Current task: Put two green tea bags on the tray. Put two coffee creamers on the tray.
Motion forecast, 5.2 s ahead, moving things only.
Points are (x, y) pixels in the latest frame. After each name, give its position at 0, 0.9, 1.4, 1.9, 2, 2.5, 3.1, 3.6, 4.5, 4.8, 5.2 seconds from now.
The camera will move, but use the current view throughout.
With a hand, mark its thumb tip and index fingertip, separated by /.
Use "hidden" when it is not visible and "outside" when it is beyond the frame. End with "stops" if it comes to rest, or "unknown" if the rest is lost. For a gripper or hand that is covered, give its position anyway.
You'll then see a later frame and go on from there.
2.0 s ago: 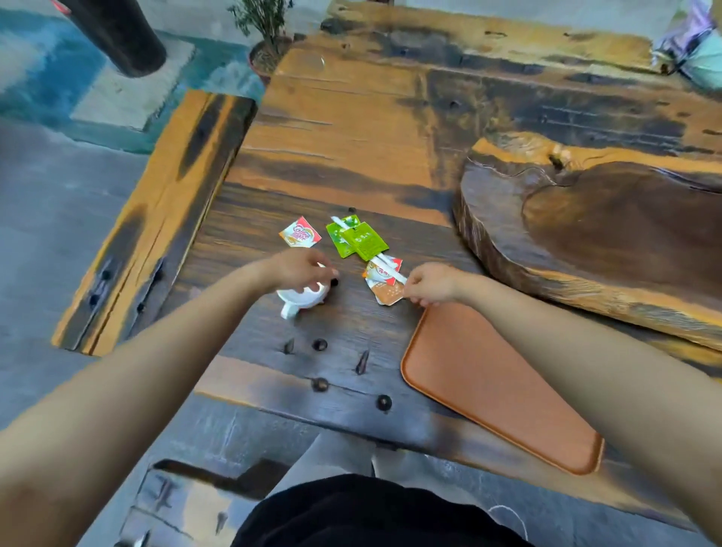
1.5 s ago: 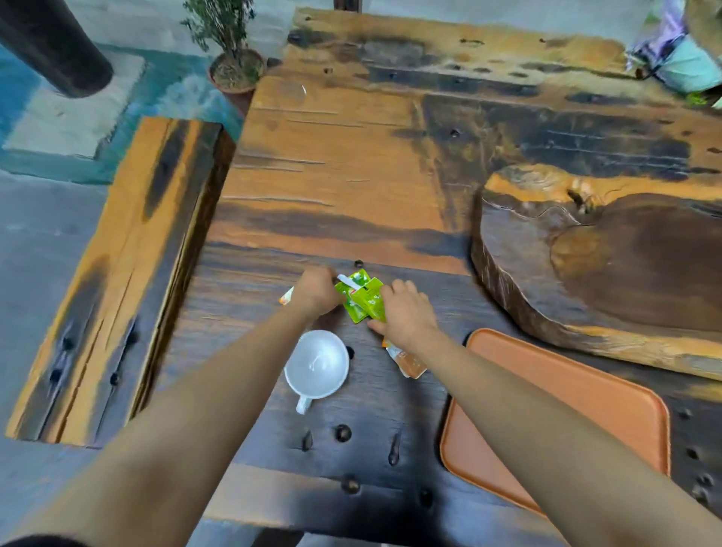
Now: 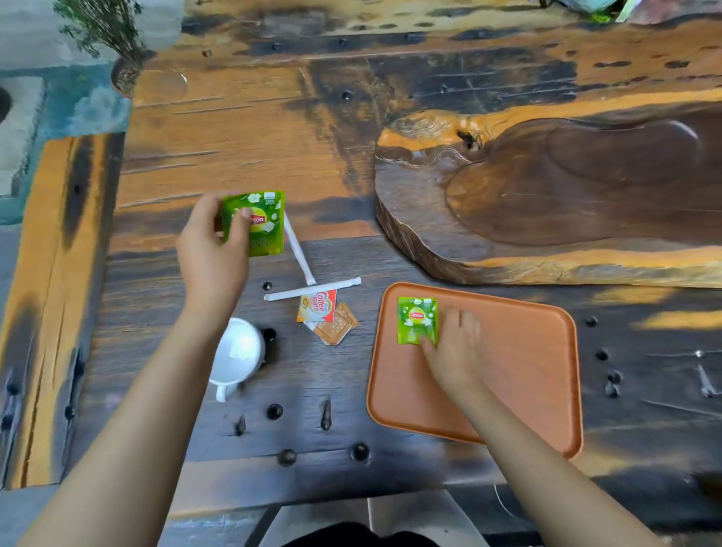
green Lipton tea bag: (417, 320) (424, 323) (429, 325) (429, 325) (429, 325) (400, 337) (390, 339) (386, 339) (380, 338) stops
green Lipton tea bag: (254, 223) (429, 326) (452, 320) (441, 325) (435, 329) (422, 336) stops
Coffee-mate creamer packet: (317, 306) (317, 306) (317, 306) (317, 306) (317, 306) (317, 306) (317, 306) (316, 306) (320, 286) (353, 326) (393, 344)
Coffee-mate creamer packet: (215, 292) (215, 292) (215, 292) (215, 292) (215, 292) (215, 292) (215, 292) (226, 280) (277, 293) (332, 318) (359, 340)
left hand: (242, 209)/(243, 200) (422, 326)/(417, 308) (387, 327)/(386, 301) (375, 336)/(384, 306) (367, 345)/(375, 314) (390, 356)/(387, 328) (390, 359)/(386, 335) (234, 285)/(222, 262) (265, 294)/(261, 278) (324, 310)/(335, 310) (368, 343)/(368, 329)
right hand: (423, 337)/(441, 314) (451, 330)/(446, 330) (462, 327)/(463, 326) (434, 342)/(438, 313) (427, 347)/(430, 317) (416, 356)/(417, 326) (418, 354)/(419, 325) (324, 323)/(326, 300) (345, 292)/(336, 285) (382, 330)/(366, 325) (407, 339)/(413, 328)

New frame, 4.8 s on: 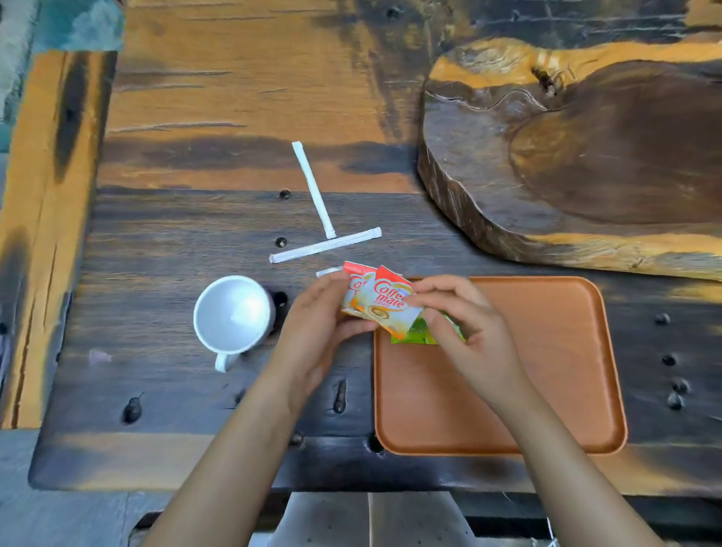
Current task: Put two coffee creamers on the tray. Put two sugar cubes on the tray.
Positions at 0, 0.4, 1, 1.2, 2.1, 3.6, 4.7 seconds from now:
Coffee-mate creamer packet: (387, 300) (431, 326) (425, 376) (419, 378) (429, 379) stops
Coffee-mate creamer packet: (358, 288) (392, 318) (341, 326) (353, 328) (485, 368) (468, 386) (468, 386)
brown sugar packet: (345, 295) (345, 295) (345, 295) (345, 295) (345, 295) (341, 287) (350, 317)
brown sugar packet: (364, 287) (364, 287) (364, 287) (364, 287) (364, 287) (364, 287) (437, 343)
left hand: (351, 277)/(367, 279) (401, 323)/(402, 305) (335, 321)/(340, 312) (348, 323)/(354, 314) (418, 369)/(417, 341) (351, 285)/(318, 265) (350, 308)/(354, 293)
right hand: (424, 309)/(404, 301) (448, 322)/(458, 309) (439, 384)/(442, 357) (426, 396)/(428, 370) (489, 362)/(496, 352) (384, 290)/(383, 270) (440, 334)/(442, 332)

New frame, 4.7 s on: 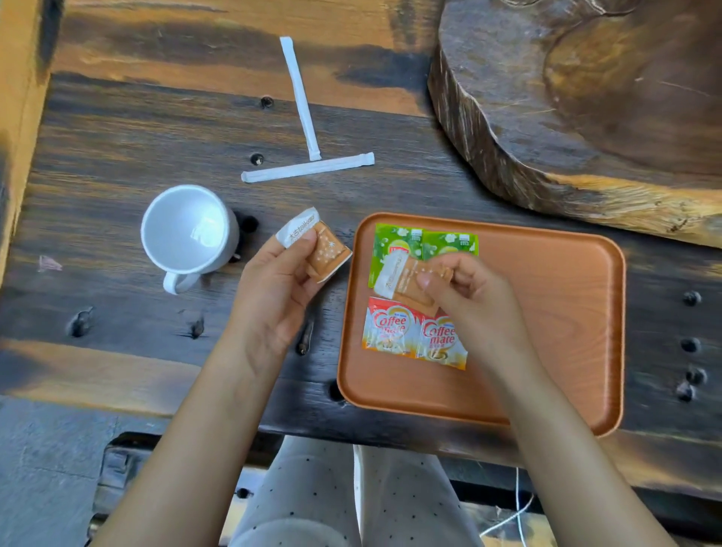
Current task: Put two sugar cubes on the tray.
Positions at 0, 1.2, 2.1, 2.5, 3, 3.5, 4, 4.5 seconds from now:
brown sugar packet: (317, 245) (336, 277) (351, 291) (452, 299) (435, 377) (434, 385) (435, 384) (416, 383)
brown sugar packet: (411, 282) (376, 382) (384, 382) stops
left hand: (317, 234)/(323, 216) (336, 263)/(340, 248) (346, 275)/(357, 260) (429, 292)/(447, 288) (351, 289)/(352, 283) (346, 305)/(343, 285) stops
right hand: (419, 277)/(421, 272) (385, 392)/(375, 372) (434, 355)/(433, 327) (449, 314)/(452, 309) (442, 383)/(446, 384) (446, 385)/(462, 390) (451, 385)/(473, 382) (427, 391)/(421, 378)

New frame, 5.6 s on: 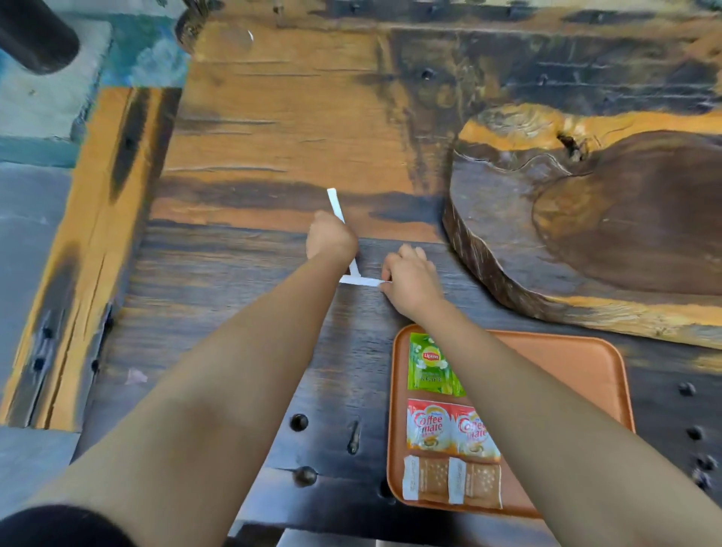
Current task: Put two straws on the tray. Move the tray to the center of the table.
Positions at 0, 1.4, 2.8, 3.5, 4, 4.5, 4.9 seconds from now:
white paper-wrapped straw: (363, 281) (560, 387) (560, 451) stops
white paper-wrapped straw: (343, 229) (428, 314) (511, 381) (544, 398) outside stops
orange-brown rectangular tray: (511, 421) (511, 421) (511, 421) (511, 421) (499, 413) (487, 405) (491, 368)
left hand: (343, 233)/(332, 229) (445, 321)/(455, 317) (549, 418)/(562, 415) (387, 391)/(387, 388) (384, 390)/(387, 386) (374, 390)/(386, 390) (375, 360)/(386, 346)
right hand: (382, 280)/(386, 271) (556, 418)/(564, 426) (545, 442)/(555, 454) (610, 454)/(596, 459) (639, 435)/(640, 426) (623, 452)/(621, 444) (640, 420)/(633, 406)

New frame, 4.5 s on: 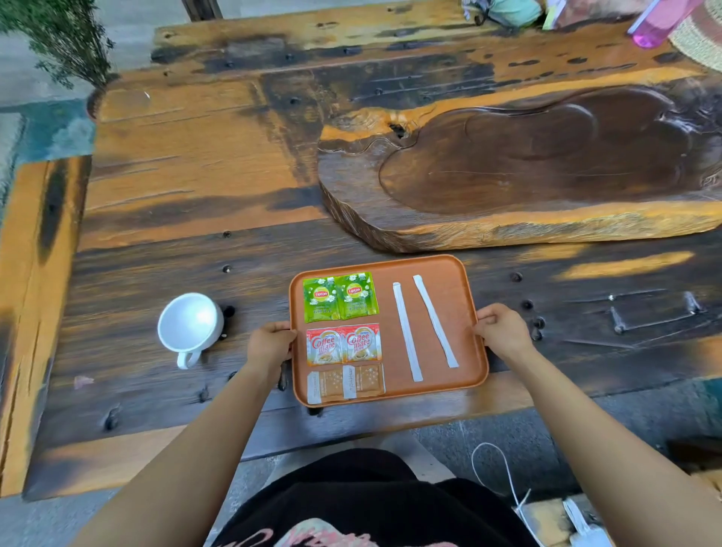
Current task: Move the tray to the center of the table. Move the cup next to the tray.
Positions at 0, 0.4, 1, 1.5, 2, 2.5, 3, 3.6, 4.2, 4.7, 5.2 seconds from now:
orange-brown rectangular tray: (388, 330) (384, 301) (454, 214) (513, 178) (512, 191) (507, 189) (509, 183) (523, 170) stops
white ceramic cup: (191, 324) (191, 324) (191, 324) (191, 324) (191, 324) (191, 324) (191, 324) (191, 324) (191, 324) (199, 323) (218, 294)
left hand: (291, 335)/(299, 331) (280, 304)/(289, 293) (363, 213)/(367, 201) (443, 161)/(448, 154) (455, 167)/(456, 161) (456, 159)/(457, 154) (448, 160)/(443, 160) (372, 219)/(373, 230) (207, 373)/(212, 395) (198, 354)/(197, 359) (222, 318)/(232, 323)
right hand: (478, 328)/(474, 321) (476, 297)/(472, 291) (555, 196)/(550, 190) (626, 146)/(617, 142) (628, 155)/(615, 153) (625, 148)/(615, 148) (627, 148)/(632, 142) (446, 188)/(439, 184) (294, 295)/(299, 276) (288, 306)/(289, 266) (343, 307)/(331, 278)

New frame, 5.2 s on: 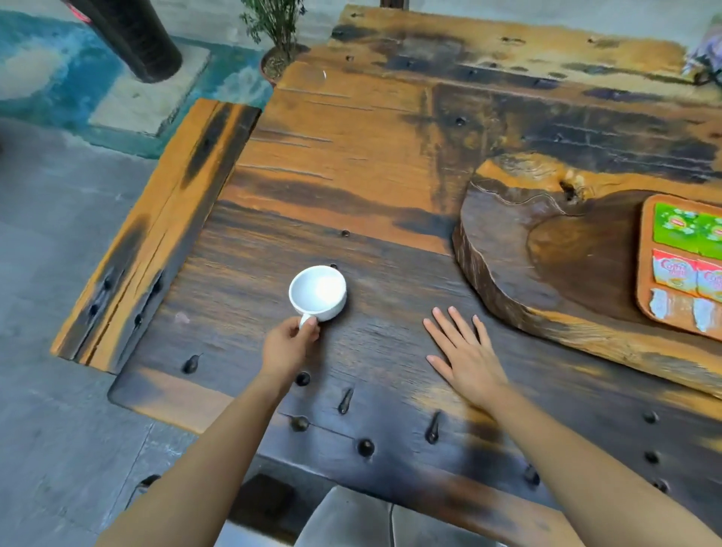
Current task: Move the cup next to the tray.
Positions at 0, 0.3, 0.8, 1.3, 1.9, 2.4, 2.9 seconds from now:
white ceramic cup: (318, 292) (419, 275) (529, 235) (604, 249) (588, 245) stops
left hand: (315, 320)/(321, 327) (400, 295)/(404, 305) (504, 243)/(512, 256) (577, 249)/(589, 257) (559, 241)/(569, 247) (553, 228)/(553, 232) (463, 270)/(450, 253)
right hand: (430, 356)/(429, 320) (504, 379)/(503, 340) (575, 400)/(580, 364) (609, 403)/(616, 374) (605, 404)/(614, 374) (604, 403)/(613, 374) (610, 398)/(619, 361)

